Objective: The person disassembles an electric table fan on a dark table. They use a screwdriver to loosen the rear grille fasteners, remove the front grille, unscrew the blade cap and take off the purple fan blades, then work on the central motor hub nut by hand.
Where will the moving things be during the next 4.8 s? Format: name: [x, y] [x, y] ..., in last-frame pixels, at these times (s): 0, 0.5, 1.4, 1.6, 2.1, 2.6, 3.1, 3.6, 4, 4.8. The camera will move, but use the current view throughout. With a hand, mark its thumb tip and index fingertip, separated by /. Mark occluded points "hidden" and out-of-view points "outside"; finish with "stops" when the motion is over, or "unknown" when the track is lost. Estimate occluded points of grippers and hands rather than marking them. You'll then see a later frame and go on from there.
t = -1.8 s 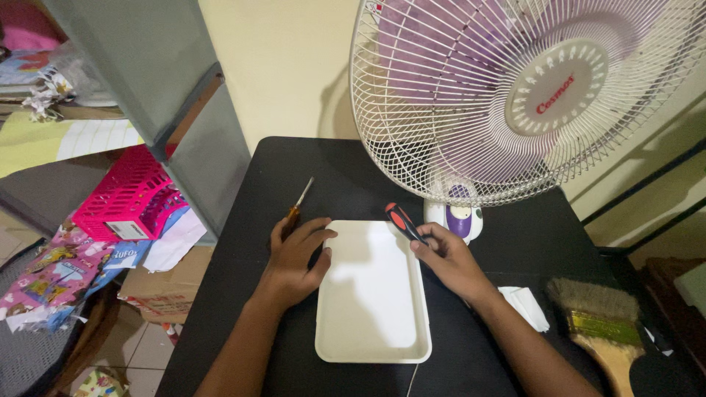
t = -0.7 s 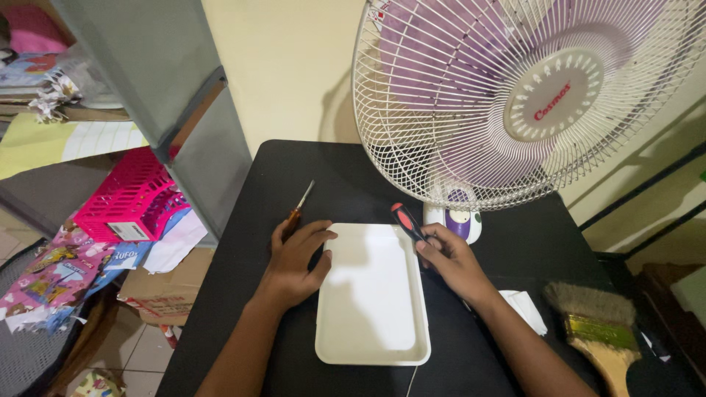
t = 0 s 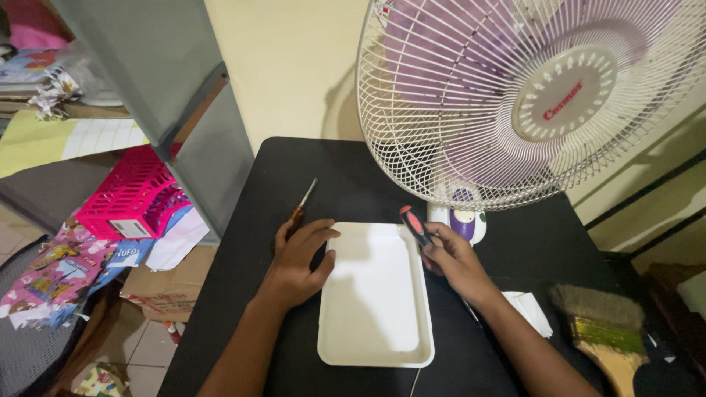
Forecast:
white and purple table fan: [527, 105] [527, 105] [527, 105] [527, 105] [571, 116] [531, 105] [415, 107] [412, 120] [410, 133] [414, 132]
red and black screwdriver: [429, 247] [437, 246] [498, 236] [513, 247] [512, 247] [510, 242] [524, 211] [534, 207] [551, 190] [544, 225]
left hand: [333, 256]/[336, 236] [332, 253]/[336, 237] [361, 174]/[334, 139] [412, 157]/[346, 90] [435, 149]/[377, 79] [395, 171]/[344, 118] [348, 224]/[296, 190] [329, 221]/[302, 208] [312, 224]/[288, 203] [338, 236]/[299, 194]
right hand: [426, 247]/[414, 235] [428, 234]/[416, 232] [484, 213]/[487, 216] [521, 207]/[514, 216] [532, 210]/[525, 217] [522, 210]/[531, 213] [513, 192]/[542, 182] [525, 181]/[547, 176] [534, 167]/[556, 167] [519, 197]/[540, 212]

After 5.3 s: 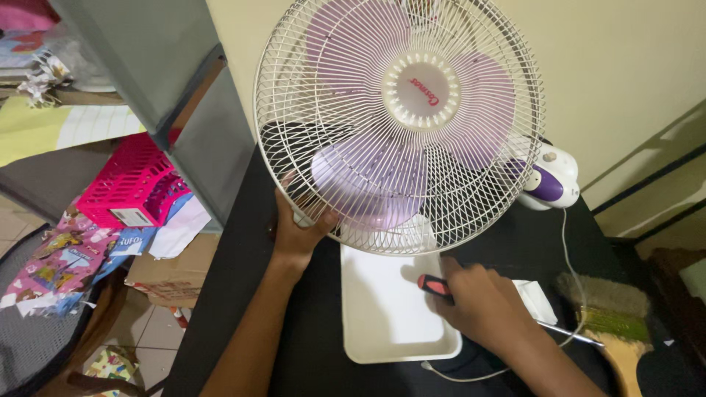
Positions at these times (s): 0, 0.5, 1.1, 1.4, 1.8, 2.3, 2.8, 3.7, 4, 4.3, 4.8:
white and purple table fan: [413, 110] [412, 109] [402, 123] [396, 124] [396, 129] [390, 129] [393, 126] stops
red and black screwdriver: [502, 310] [498, 277] [516, 278] [581, 234] [692, 221] outside outside [677, 292] [680, 298] outside [603, 247]
white plastic tray: [398, 290] [439, 320] [457, 332] [494, 251] [618, 196] [632, 213] [653, 286] [551, 281] [554, 287] stops
wide wooden paintbrush: [614, 330] [614, 330] [614, 330] [614, 330] [614, 330] [614, 330] [614, 330] [614, 330] [661, 346] outside [588, 301]
left hand: [335, 213]/[299, 173] [332, 211]/[295, 173] [314, 205]/[290, 176] [307, 202]/[290, 180] [314, 203]/[270, 183] [408, 272]/[387, 200] [403, 268]/[393, 198] [400, 263]/[398, 201] [401, 262]/[403, 207] [403, 264]/[405, 210] [405, 267]/[407, 212]
right hand: [431, 297]/[449, 270] [462, 279]/[435, 254] [472, 290]/[458, 267] [533, 238]/[531, 209] [644, 215]/[651, 214] [670, 230]/[681, 225] [684, 276]/[679, 251] [613, 286]/[623, 282] [629, 306]/[639, 284] [703, 287]/[702, 270] [559, 251]/[560, 231]

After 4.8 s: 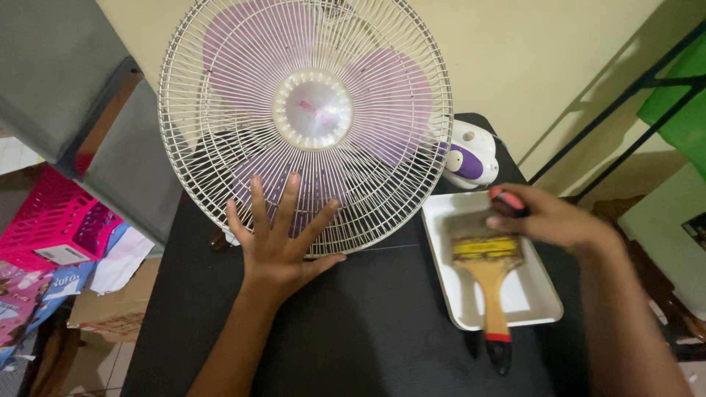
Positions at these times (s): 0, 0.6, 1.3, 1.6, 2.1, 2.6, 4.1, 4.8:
white and purple table fan: [312, 118] [309, 120] [317, 114] [316, 117] [316, 115] [328, 111] [327, 120] [327, 120]
red and black screwdriver: [526, 214] [551, 234] [579, 207] [455, 220] [449, 228] [356, 312] [312, 237] [246, 254]
white plastic tray: [490, 261] [497, 262] [536, 268] stops
wide wooden paintbrush: [488, 269] [523, 271] stops
left hand: [346, 262]/[334, 206] [344, 261]/[332, 207] [320, 226]/[290, 179] [310, 231]/[257, 172] [194, 192]/[192, 178] [223, 208]/[204, 182] [242, 243]/[244, 235] [234, 247]/[222, 209]
right hand: [489, 223]/[489, 204] [516, 239]/[511, 211] [519, 201]/[535, 176] [382, 217]/[388, 157] [390, 222]/[386, 158] [318, 296]/[333, 273] [303, 248]/[313, 204] [234, 245]/[228, 224]

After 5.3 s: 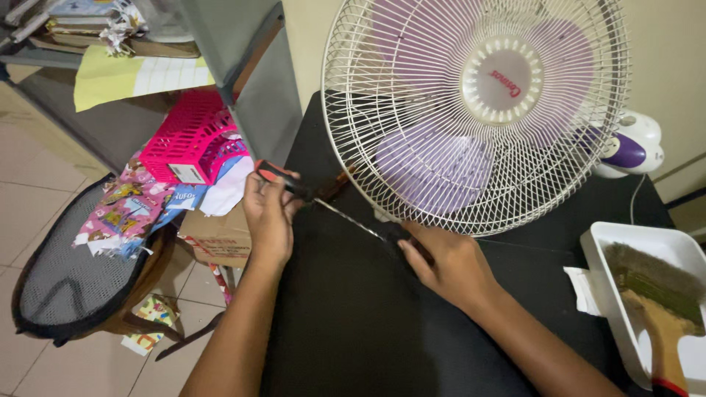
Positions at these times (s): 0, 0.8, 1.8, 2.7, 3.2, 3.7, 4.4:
red and black screwdriver: [318, 200] [309, 190] [306, 186] [312, 179] stops
left hand: [278, 177]/[276, 171] [272, 174]/[252, 159] [273, 172]/[251, 157] [293, 160]/[253, 140] [280, 157]/[258, 133] [291, 155]/[261, 136] [290, 151]/[271, 137]

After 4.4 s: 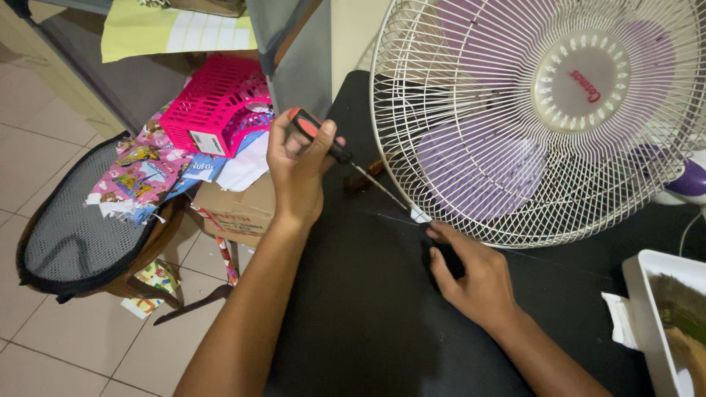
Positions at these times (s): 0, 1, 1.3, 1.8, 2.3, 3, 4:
left hand: [327, 129]/[305, 111] [315, 123]/[306, 122] [287, 118]/[305, 93] [302, 119]/[296, 112] [308, 116]/[303, 102] [308, 118]/[305, 98] [323, 118]/[301, 89]

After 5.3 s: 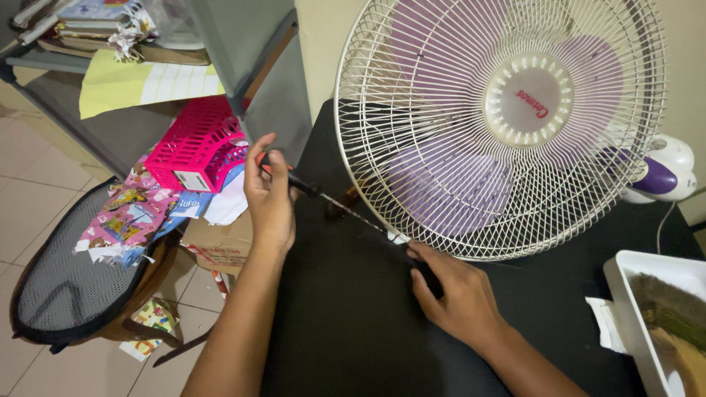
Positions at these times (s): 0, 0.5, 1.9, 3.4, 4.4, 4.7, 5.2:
red and black screwdriver: [320, 194] [318, 199] [325, 191] [326, 193] [304, 196] [329, 224] [373, 246]
left hand: [275, 150]/[272, 132] [275, 154]/[275, 147] [278, 157]/[281, 141] [294, 169]/[274, 148] [268, 164]/[265, 167] [313, 179]/[308, 182] [361, 207]/[342, 216]
right hand: [415, 274]/[414, 243] [416, 276]/[416, 245] [420, 273]/[418, 241] [420, 276]/[420, 242] [421, 273]/[421, 241] [428, 271]/[427, 246] [456, 255]/[455, 247]

